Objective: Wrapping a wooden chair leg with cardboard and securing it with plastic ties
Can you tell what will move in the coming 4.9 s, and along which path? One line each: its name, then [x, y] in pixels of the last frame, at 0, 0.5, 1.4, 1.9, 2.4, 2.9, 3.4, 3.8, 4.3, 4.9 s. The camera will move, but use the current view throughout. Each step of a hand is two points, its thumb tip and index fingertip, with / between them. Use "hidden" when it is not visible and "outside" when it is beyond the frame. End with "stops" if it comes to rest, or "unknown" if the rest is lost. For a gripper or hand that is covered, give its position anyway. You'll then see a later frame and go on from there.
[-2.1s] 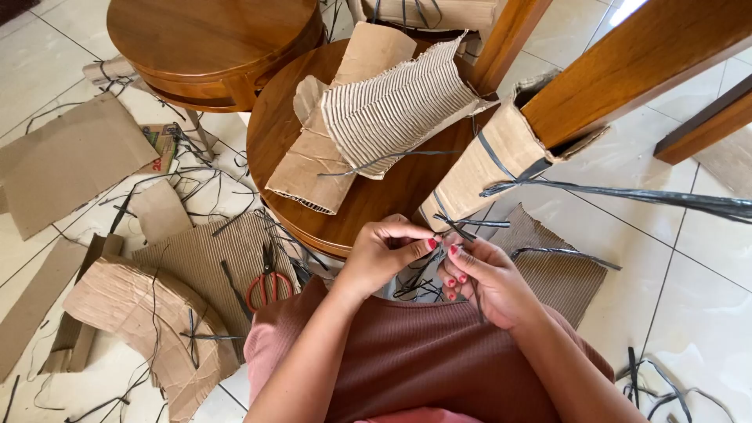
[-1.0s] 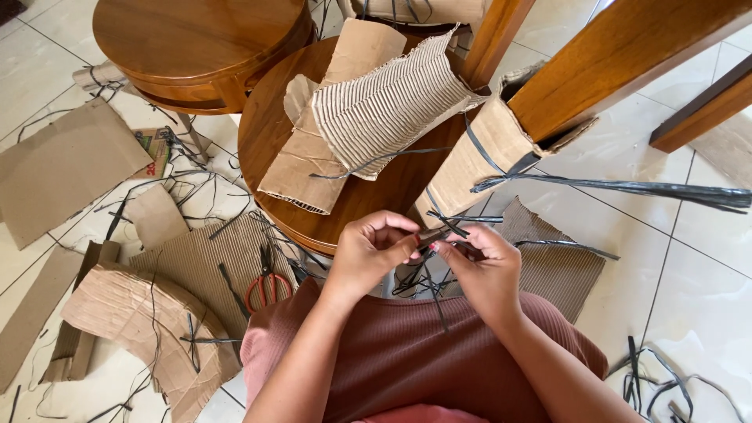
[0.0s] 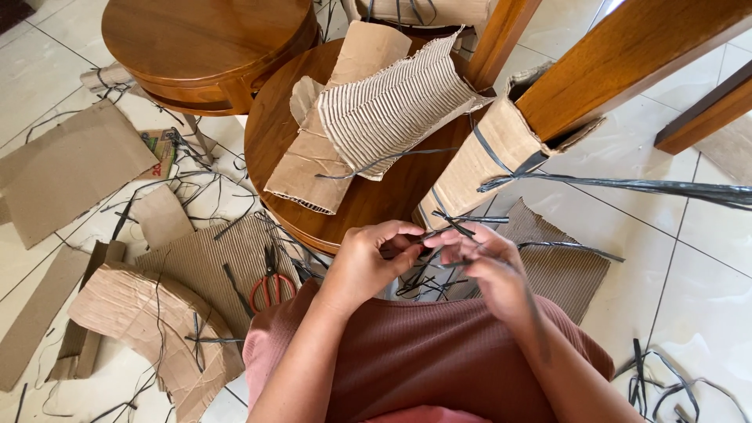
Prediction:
left hand: [415, 256]/[423, 237] [423, 250]/[422, 235] [416, 241]/[419, 193] [415, 244]/[416, 196] [425, 247]/[415, 206] [425, 257]/[422, 202] [420, 257]/[420, 203] [421, 241]/[422, 203] [402, 221]/[414, 228] [402, 218]/[409, 232]
right hand: [464, 269]/[443, 234] [487, 233]/[476, 227] [450, 250]/[470, 206] [447, 248]/[462, 200] [433, 240]/[441, 192] [440, 248]/[466, 193] [433, 245]/[462, 193] [444, 240]/[458, 211] [465, 244]/[457, 235] [455, 274]/[436, 278]

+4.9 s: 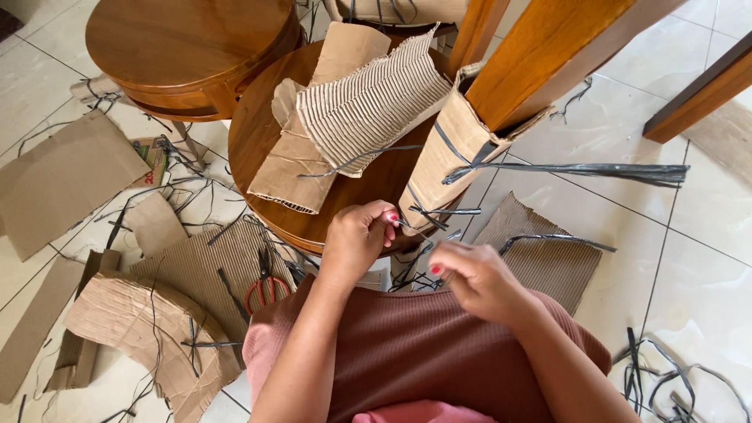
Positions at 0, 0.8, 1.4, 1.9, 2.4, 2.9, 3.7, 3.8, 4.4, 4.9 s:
black plastic tie: [418, 237] [423, 234] [420, 246] [413, 252] [410, 248] [418, 256] [410, 254] [410, 254] [415, 237] [416, 238]
left hand: [391, 214]/[397, 228] [412, 234]/[412, 238] [415, 233]/[413, 234] [412, 228]/[408, 230] [402, 234]/[405, 233] [414, 226]/[409, 231] [414, 228]/[409, 228] [413, 228]/[410, 229] [401, 234]/[410, 230] [402, 243]/[408, 235]
right hand: [445, 268]/[426, 272] [442, 235]/[439, 237] [446, 240]/[451, 250] [389, 296]/[391, 297] [377, 297]/[389, 301] [426, 252]/[419, 252] [406, 273]/[402, 275] [408, 274]/[403, 274] [424, 246]/[434, 243] [419, 249]/[433, 244]

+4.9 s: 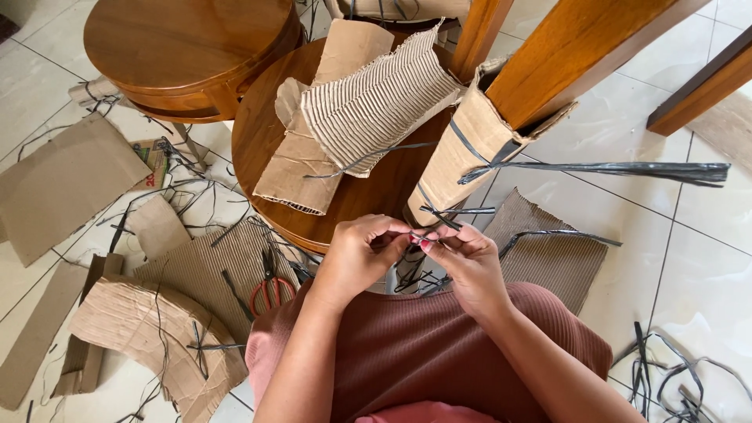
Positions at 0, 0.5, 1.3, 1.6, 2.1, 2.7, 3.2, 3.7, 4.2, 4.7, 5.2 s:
black plastic tie: [419, 237] [413, 237] [420, 241] [416, 243] [417, 242] [428, 234] [420, 266] [419, 257] [418, 256] [397, 267] [419, 259]
left hand: [405, 242]/[411, 235] [388, 218]/[391, 215] [389, 206]/[386, 202] [389, 203]/[383, 196] [387, 193]/[382, 188] [378, 214]/[378, 196] [416, 251]/[402, 239] [405, 252]/[394, 257] [413, 289]/[413, 280] [378, 233]/[391, 217] [401, 277]/[406, 223]
right hand: [422, 248]/[436, 243] [438, 261]/[431, 259] [435, 316]/[421, 313] [436, 321]/[419, 317] [441, 321]/[421, 319] [483, 259]/[478, 268] [424, 304]/[410, 284] [434, 284]/[429, 257] [423, 256]/[408, 245] [402, 260]/[399, 270] [416, 269]/[418, 266]

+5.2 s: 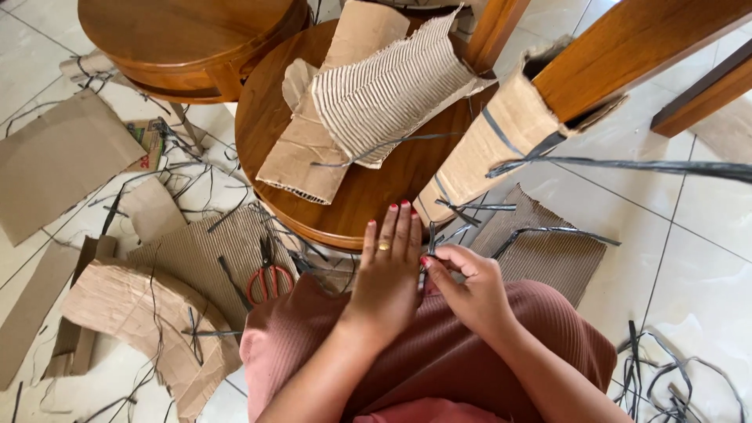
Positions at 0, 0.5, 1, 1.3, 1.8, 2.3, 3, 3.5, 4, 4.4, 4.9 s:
wooden chair with round seat and slatted back: [396, 163] [396, 163] [396, 163] [396, 163] [396, 163] [396, 163] [416, 166] [411, 159] [429, 143] [445, 121] [451, 121]
black plastic tie: [430, 253] [442, 273] [443, 274] [441, 259] [441, 269] [445, 252] [435, 263] [410, 281] [371, 281] [357, 265] [372, 247]
thin grey plastic tie: [378, 145] [378, 145] [378, 145] [378, 145] [378, 152] [393, 156] [365, 182] [341, 204] stops
left hand: [409, 271]/[416, 216] [416, 308]/[434, 256] [419, 265]/[409, 207] [414, 238]/[410, 204] [389, 210]/[406, 194] [393, 197]/[410, 183] [308, 199]/[252, 189] [311, 186]/[275, 206] [299, 158]/[284, 159] [300, 151]/[278, 153] [343, 224]/[305, 206]
right hand: [426, 263]/[428, 260] [445, 263]/[444, 250] [447, 270]/[445, 273] [457, 292]/[459, 286] [440, 301]/[432, 280] [452, 283]/[452, 256] [420, 199]/[434, 202] [396, 219]/[426, 237] [379, 216]/[403, 228] [353, 215]/[381, 192] [556, 147]/[574, 134]

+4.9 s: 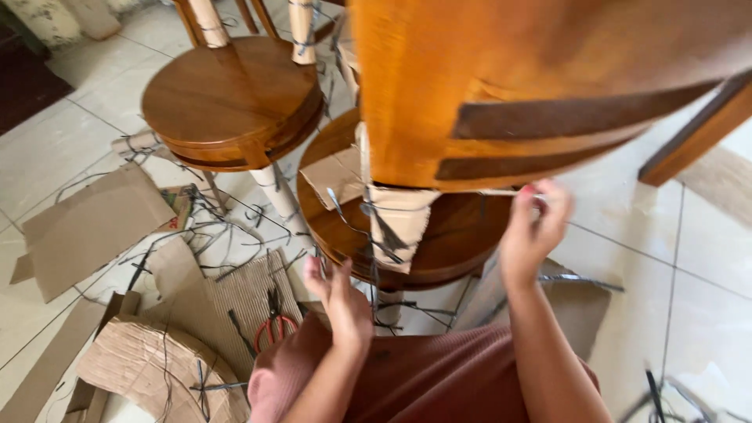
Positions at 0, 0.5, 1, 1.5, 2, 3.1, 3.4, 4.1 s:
wooden chair with round seat and slatted back: [435, 176] [427, 180] [431, 163] [444, 148] [437, 154] [420, 174] [425, 169] [438, 163]
black plastic tie: [375, 288] [378, 323] [367, 322] [350, 303] hidden hidden hidden hidden
left hand: [348, 267]/[315, 253] [375, 268]/[352, 287] [375, 245]/[357, 262] [352, 223]/[352, 241] [318, 205]/[339, 213] [311, 203]/[316, 215] [338, 236]/[353, 234] [342, 238]/[377, 246]
right hand: [523, 193]/[535, 182] [539, 207]/[508, 240] [516, 228]/[488, 236] [522, 237]/[487, 249] [499, 256]/[468, 258] [453, 274]/[441, 272] [499, 260]/[490, 259] [536, 183]/[510, 211]

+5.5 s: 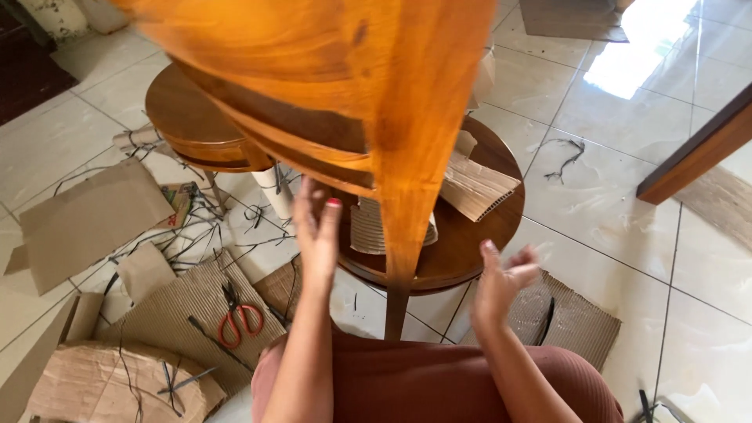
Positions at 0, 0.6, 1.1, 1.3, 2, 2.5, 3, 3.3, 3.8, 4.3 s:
ribbed corrugated cardboard sheet: [376, 226] [371, 215] [417, 208] [415, 214] [417, 212] [408, 216] [404, 233] [412, 231] [420, 232] [424, 224]
left hand: [338, 196]/[309, 173] [348, 206]/[357, 194] [364, 222]/[370, 207] [365, 224]/[370, 207] [375, 247]/[362, 246] [368, 247]/[356, 264] [376, 271]/[371, 277] [370, 292]/[386, 271] [372, 263]/[374, 242] [329, 243]/[323, 223]
right hand: [484, 240]/[526, 247] [428, 213]/[431, 191] [428, 258]/[439, 202] [411, 260]/[432, 201] [415, 281]/[426, 273] [404, 282]/[416, 244] [357, 280]/[424, 215] [377, 251]/[439, 220] [381, 259]/[423, 225] [407, 322]/[447, 296]

